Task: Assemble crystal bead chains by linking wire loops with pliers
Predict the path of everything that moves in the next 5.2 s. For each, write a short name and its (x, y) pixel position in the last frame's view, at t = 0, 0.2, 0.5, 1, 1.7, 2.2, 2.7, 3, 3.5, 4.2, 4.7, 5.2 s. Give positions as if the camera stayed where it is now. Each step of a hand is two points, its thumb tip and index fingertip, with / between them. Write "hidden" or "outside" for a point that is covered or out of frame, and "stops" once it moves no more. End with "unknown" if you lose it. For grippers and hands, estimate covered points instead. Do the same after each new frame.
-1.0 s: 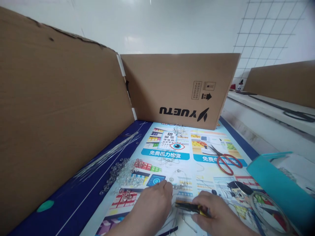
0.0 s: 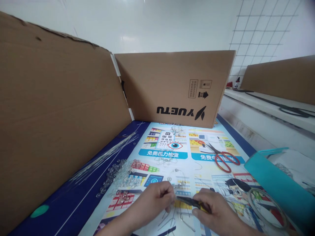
yellow-handled pliers: (196, 204) (195, 200) (196, 207) (194, 210) (194, 210) (194, 211) (196, 214) (197, 218) (197, 208) (192, 213) (191, 217) (191, 217)
thin silver wire pin: (175, 199) (175, 194) (175, 203) (174, 206) (174, 206) (174, 207) (176, 211) (179, 215) (175, 199) (174, 207) (173, 211) (174, 211)
left hand: (173, 196)/(174, 203) (173, 189)/(172, 195) (176, 187)/(170, 192) (176, 188)/(172, 194) (176, 189)/(173, 194) (176, 189)/(173, 195) (177, 199)/(178, 207) (180, 204)/(181, 214) (173, 189)/(172, 195) (178, 189)/(175, 198) (179, 190)/(176, 200) (179, 190)/(176, 201)
right hand: (198, 211)/(195, 210) (201, 202)/(196, 197) (205, 208)/(196, 200) (206, 209)/(195, 202) (206, 210)/(195, 203) (204, 209)/(195, 204) (200, 216)/(198, 216) (203, 222)/(204, 227) (200, 208)/(196, 207) (203, 211)/(192, 205) (201, 216)/(191, 207) (200, 214)/(191, 208)

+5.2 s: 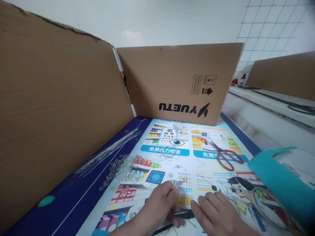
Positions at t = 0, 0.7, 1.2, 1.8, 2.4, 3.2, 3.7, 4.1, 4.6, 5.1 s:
yellow-handled pliers: (193, 214) (193, 213) (195, 214) (195, 211) (202, 197) (200, 198) (197, 201) stops
thin silver wire pin: (175, 207) (175, 206) (178, 207) (176, 205) (190, 210) hidden hidden hidden hidden hidden
left hand: (181, 187)/(178, 198) (179, 188)/(177, 197) (179, 194)/(179, 202) (177, 189)/(177, 198) (186, 206)/(188, 216) (161, 198)/(162, 202) (162, 197)/(165, 201) (163, 200)/(165, 203) (164, 197)/(166, 202) (174, 201)/(179, 205)
right hand: (202, 211)/(193, 205) (199, 215)/(194, 211) (198, 221)/(195, 220) (198, 217)/(198, 216) (200, 202)/(199, 203) (200, 204)/(198, 203) (199, 207)/(194, 203) stops

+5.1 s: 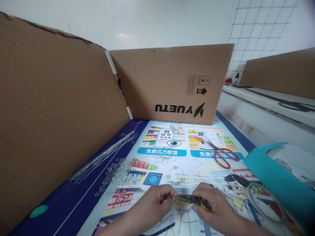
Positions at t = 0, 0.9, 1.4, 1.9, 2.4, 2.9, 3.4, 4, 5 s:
yellow-handled pliers: (195, 200) (196, 198) (196, 205) (195, 208) stops
thin silver wire pin: (175, 200) (176, 197) (175, 204) stops
left hand: (171, 202)/(176, 206) (179, 197)/(174, 204) (177, 188)/(172, 197) (177, 190)/(173, 200) (178, 190)/(173, 201) (177, 188)/(174, 203) (178, 190)/(174, 204) (179, 190)/(173, 200) (173, 192)/(171, 206)
right hand: (197, 208)/(192, 203) (199, 202)/(194, 199) (201, 203)/(195, 198) (203, 204)/(195, 201) (203, 206)/(194, 202) (203, 206)/(194, 202) (203, 209)/(194, 203) (199, 207)/(195, 206) (198, 213)/(198, 216)

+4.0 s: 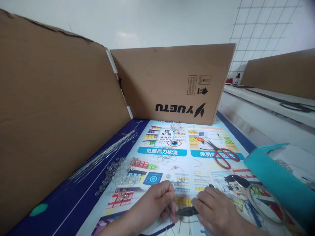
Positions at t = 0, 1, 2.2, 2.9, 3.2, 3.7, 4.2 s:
thin silver wire pin: (175, 208) (174, 206) (175, 197) (176, 204) stops
left hand: (179, 190)/(173, 200) (173, 192)/(171, 206) (177, 187)/(172, 198) (177, 187)/(173, 201) stops
right hand: (199, 208)/(195, 206) (198, 214)/(198, 216) (200, 205)/(194, 200) (201, 209)/(192, 204) stops

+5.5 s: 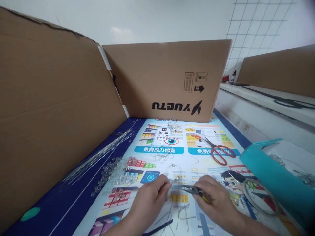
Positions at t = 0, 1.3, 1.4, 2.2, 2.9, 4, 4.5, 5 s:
yellow-handled pliers: (196, 191) (197, 189) (197, 189) (195, 191) (194, 197) (192, 202) (191, 205) (191, 206)
thin silver wire pin: hidden hidden hidden (170, 196) (173, 197) (172, 199) (170, 203) (171, 204)
left hand: (168, 183)/(169, 192) (155, 204)/(161, 203) (155, 200)/(161, 201) (163, 191)/(170, 195) (171, 197)/(172, 202) (173, 183)/(171, 192) (174, 183)/(171, 191) (174, 183)/(172, 193)
right hand: (198, 194)/(195, 192) (196, 193)/(193, 190) (196, 194)/(193, 191) (196, 196)/(193, 194) (196, 202)/(194, 203) (202, 201)/(192, 194) (201, 204)/(190, 197) (202, 204)/(191, 197)

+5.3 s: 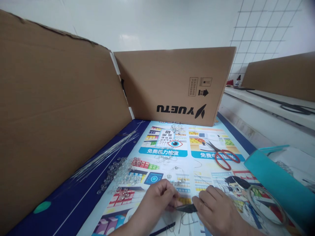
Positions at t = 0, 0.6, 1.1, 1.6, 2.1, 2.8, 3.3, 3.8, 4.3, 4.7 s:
yellow-handled pliers: (194, 208) (197, 209) (196, 201) (192, 212) (191, 213) (191, 214) (191, 214) (193, 215) (195, 217) (197, 207)
thin silver wire pin: (175, 205) (179, 205) (172, 191) (175, 206) (175, 207) (175, 206) (175, 207) (176, 209) (179, 212) (171, 202)
left hand: (179, 187)/(176, 195) (179, 193)/(181, 201) (171, 186)/(170, 195) (176, 191)/(176, 199) (177, 192)/(177, 201) (176, 192)/(175, 200) (176, 190)/(175, 201) (178, 194)/(180, 203) (179, 202)/(185, 205) (172, 186)/(174, 194)
right hand: (200, 206)/(194, 202) (199, 214)/(202, 220) (200, 201)/(195, 199) (201, 209)/(192, 203) (202, 209)/(192, 203) (202, 209)/(192, 205) (203, 209)/(193, 205) (198, 213)/(195, 212) (200, 222)/(200, 227) (200, 204)/(196, 205)

